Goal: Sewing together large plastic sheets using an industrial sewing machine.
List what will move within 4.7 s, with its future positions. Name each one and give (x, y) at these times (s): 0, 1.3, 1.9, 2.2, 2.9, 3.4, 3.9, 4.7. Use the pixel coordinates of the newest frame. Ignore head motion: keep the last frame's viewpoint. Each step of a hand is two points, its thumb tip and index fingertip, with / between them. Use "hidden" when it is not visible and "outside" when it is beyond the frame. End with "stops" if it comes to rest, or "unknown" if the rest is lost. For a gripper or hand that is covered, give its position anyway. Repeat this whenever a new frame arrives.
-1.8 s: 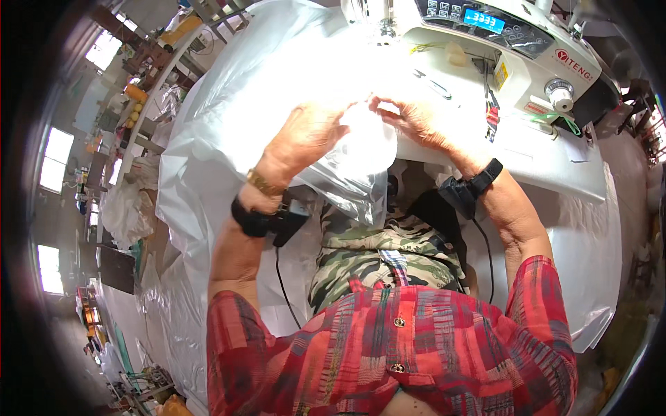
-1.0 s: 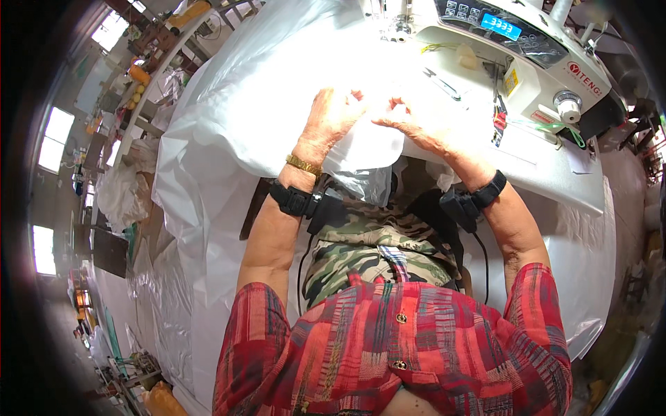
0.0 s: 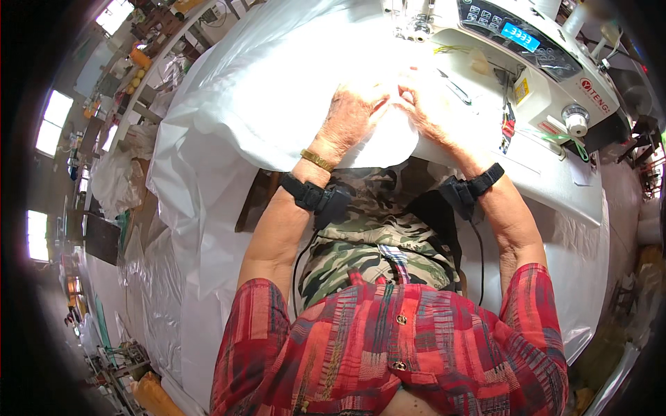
large translucent plastic bag with white layer: (276, 96) (283, 98) (282, 97) (288, 95) (284, 89) (285, 89) (276, 96) (260, 109)
left hand: (387, 105)/(387, 95) (396, 119)/(396, 113) (399, 124)/(392, 118) (396, 127)/(392, 118) (396, 130)/(397, 119) (396, 132)/(400, 119) (389, 131)/(401, 114) (382, 144)/(398, 135)
right hand: (397, 101)/(399, 94) (405, 174)/(400, 164) (420, 178)/(423, 174) (408, 173)/(409, 170) (403, 162)/(414, 163) (402, 169)/(406, 153) (402, 169)/(405, 155) (406, 127)/(405, 105)

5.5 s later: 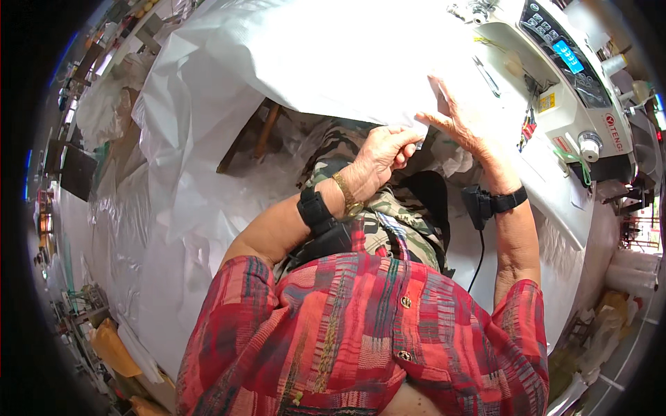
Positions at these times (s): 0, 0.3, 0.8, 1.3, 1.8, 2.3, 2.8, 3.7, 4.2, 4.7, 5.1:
large translucent plastic bag with white layer: (286, 57) (289, 61) (292, 49) (304, 39) (305, 36) (319, 16) (305, 18) (301, 12) (275, 22) (281, 7) (292, 8)
thread snips: (487, 78) (487, 78) (487, 78) (487, 78) (487, 78) (487, 78) (487, 78) (487, 78) (471, 73) (437, 42) (438, 39)
left hand: (419, 131)/(414, 141) (414, 152)/(411, 133) (410, 131)/(416, 128) (403, 128)/(409, 133) (397, 131)/(403, 132) (395, 118)/(394, 123) (412, 69)/(413, 69) (412, 25)/(410, 19) (377, 14)/(375, 12) (379, 29)/(376, 26) (375, 27)/(372, 25)
right hand: (416, 121)/(420, 78) (416, 119)/(432, 75) (416, 118)/(431, 76) (414, 110)/(429, 71) (426, 109)/(423, 79) (412, 86)/(429, 67) (422, 71)/(429, 56) (436, 68)/(440, 53) (471, 84)/(475, 82) (432, 56)/(444, 54) (429, 52)/(439, 55)

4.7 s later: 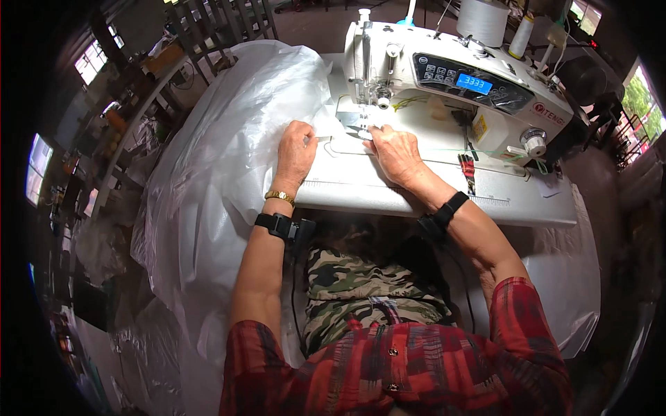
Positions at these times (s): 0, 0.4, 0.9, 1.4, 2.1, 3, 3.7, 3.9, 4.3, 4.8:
large translucent plastic bag with white layer: (229, 146) (238, 144) (226, 158) (234, 174) (259, 209) (297, 213) (357, 196) (352, 193) stops
thread snips: (363, 133) (362, 130) (416, 137) (433, 140) stops
white woven plastic sheet: (557, 286) (557, 286) (557, 286) (557, 286) (557, 286) (557, 286) (557, 286) (557, 286) (557, 286) (544, 307)
left hand: (314, 138)/(310, 137) (310, 138)/(307, 137) (312, 135)/(309, 134) (376, 171)/(373, 164) (176, 219)/(175, 221) (210, 196)/(178, 176) (184, 205)/(172, 191) (197, 187)/(188, 169) (226, 180)/(219, 154) (236, 180)/(228, 149)
right hand: (365, 144)/(374, 136) (362, 141)/(372, 138) (406, 148)/(419, 138) (332, 201)/(325, 186) (387, 141)/(370, 134) (467, 213)/(450, 203) (460, 203)/(445, 207) (490, 233)/(484, 237) (520, 295)/(547, 287) (562, 309)/(572, 317)

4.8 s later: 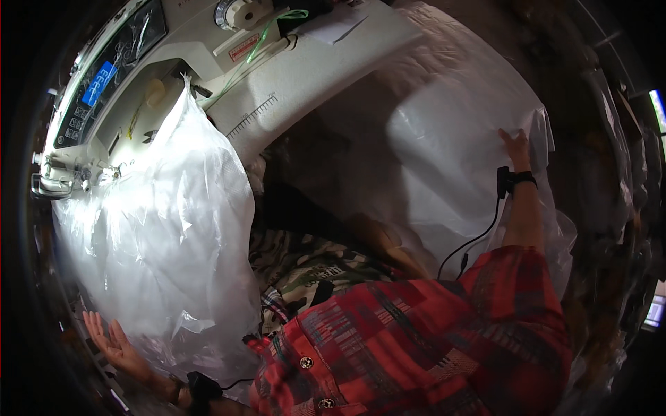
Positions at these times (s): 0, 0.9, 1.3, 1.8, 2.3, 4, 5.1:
white woven plastic sheet: (463, 156) (396, 193) (330, 228) (335, 265) (372, 247) (389, 239) (383, 244)
stack of translucent plastic sheets: (447, 52) (447, 52) (447, 52) (447, 52) (447, 52) (447, 52) (475, 137)
left hand: (107, 323)/(88, 312) (254, 292)/(226, 252) (278, 239)/(270, 216) (324, 237)/(319, 230) (341, 236)/(336, 236) (360, 241)/(352, 240) (362, 237)/(356, 233)
right hand: (498, 130)/(517, 130) (367, 211)/(378, 212) (299, 326)/(304, 317) (285, 341)/(285, 337) (323, 319)/(312, 315) (473, 185)/(483, 176) (509, 182)/(503, 177)

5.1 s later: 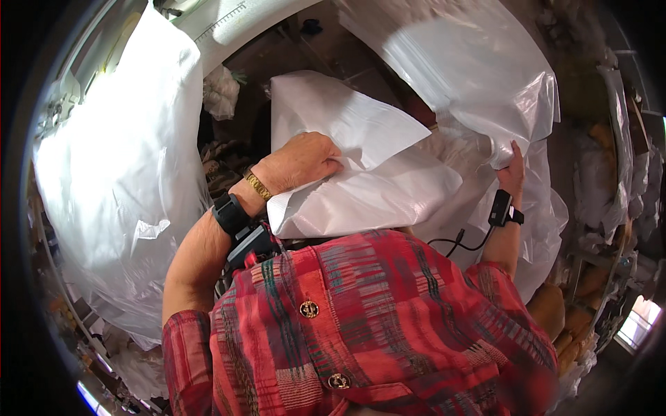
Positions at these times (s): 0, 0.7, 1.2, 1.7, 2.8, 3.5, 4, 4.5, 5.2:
white woven plastic sheet: (354, 166) (353, 165) (354, 166) (354, 160) (314, 159) (303, 149) (303, 147) (311, 147) (312, 145)
stack of translucent plastic sheets: (479, 73) (465, 55) (460, 49) (491, 42) (445, 55) (449, 67) (449, 63) (461, 54) (456, 60)
left hand: (337, 167)/(331, 164) (339, 170)/(333, 167) (342, 171)/(334, 168) (338, 166)/(332, 162) (256, 169)/(256, 171) (227, 141)/(227, 143) (226, 151)/(227, 155) (233, 155)/(235, 159) (232, 158)/(235, 161)
right hand: (511, 141)/(505, 136) (504, 115)/(499, 110) (553, 95)/(544, 90) (486, 122)/(477, 114) (428, 87)/(417, 82) (420, 116)/(410, 110) (463, 135)/(455, 130) (521, 131)/(514, 128) (501, 143)/(495, 145)

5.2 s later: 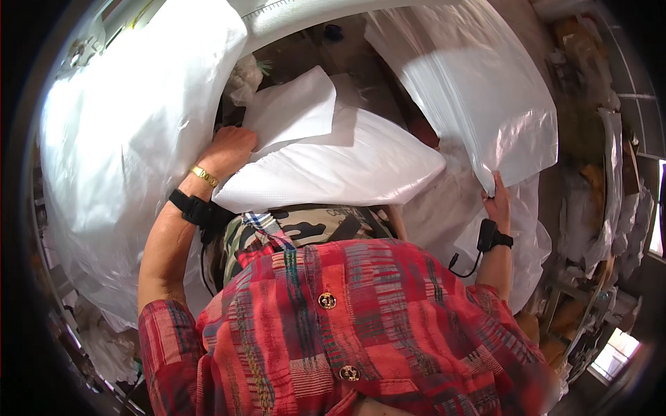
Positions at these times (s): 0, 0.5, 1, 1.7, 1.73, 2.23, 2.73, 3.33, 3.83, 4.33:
single translucent plastic sheet: hidden hidden hidden hidden hidden (491, 98) (493, 99) (500, 94) (535, 73) (496, 76)
left hand: (242, 147)/(244, 152) (247, 150)/(245, 151) (250, 151)/(244, 150) (252, 156)/(247, 151) (252, 156)/(247, 152) (250, 155)/(244, 153) (248, 153)/(244, 155) (248, 152)/(246, 153) (253, 143)/(251, 145) (278, 143)/(283, 138)
right hand: (498, 173)/(492, 173) (485, 176)/(487, 174) (491, 173)/(482, 172) (488, 167)/(475, 167) (488, 167)/(474, 166) (489, 162)/(473, 155) (491, 170)/(474, 162) (521, 164)/(511, 160) (594, 104)/(588, 101) (488, 106)/(477, 100)

